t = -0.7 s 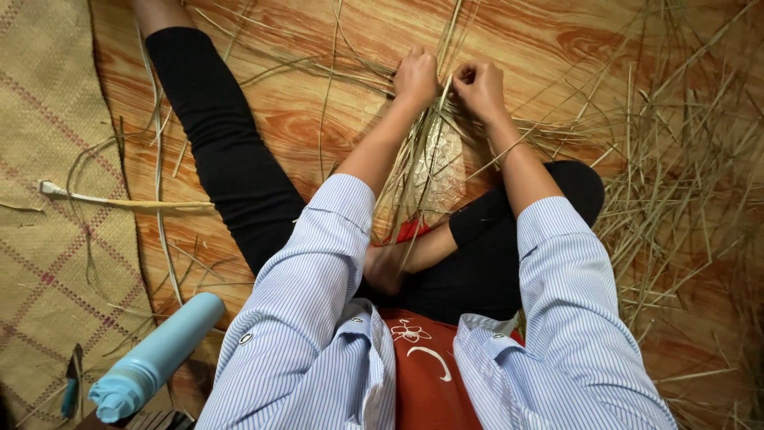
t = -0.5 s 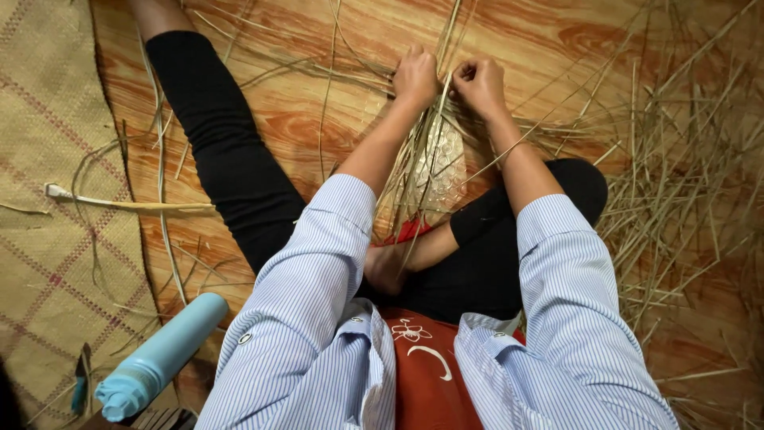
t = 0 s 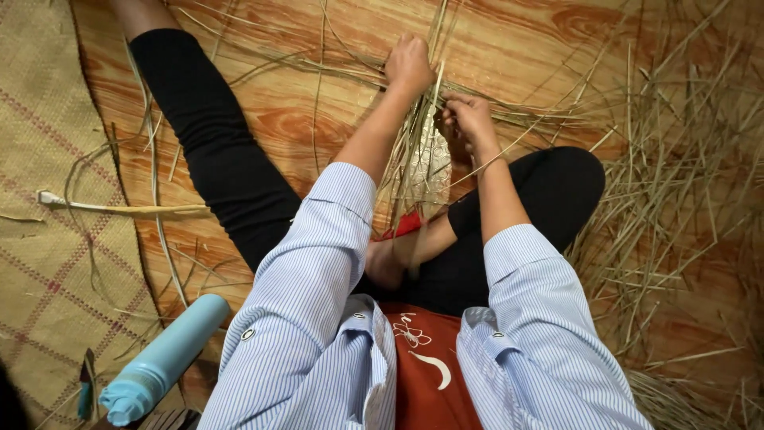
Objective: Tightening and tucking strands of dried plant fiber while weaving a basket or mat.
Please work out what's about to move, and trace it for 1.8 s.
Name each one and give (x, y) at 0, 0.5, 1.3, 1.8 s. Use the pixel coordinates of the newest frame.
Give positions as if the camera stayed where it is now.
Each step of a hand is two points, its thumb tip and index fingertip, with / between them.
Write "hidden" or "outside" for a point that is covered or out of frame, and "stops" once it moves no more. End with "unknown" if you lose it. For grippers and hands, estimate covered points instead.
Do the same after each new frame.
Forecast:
left hand: (423, 72)/(420, 58) (428, 81)/(420, 63) (434, 83)/(425, 80) (426, 69)/(423, 66)
right hand: (451, 105)/(442, 94) (449, 105)/(442, 93) (449, 103)/(441, 96) (434, 97)/(457, 73)

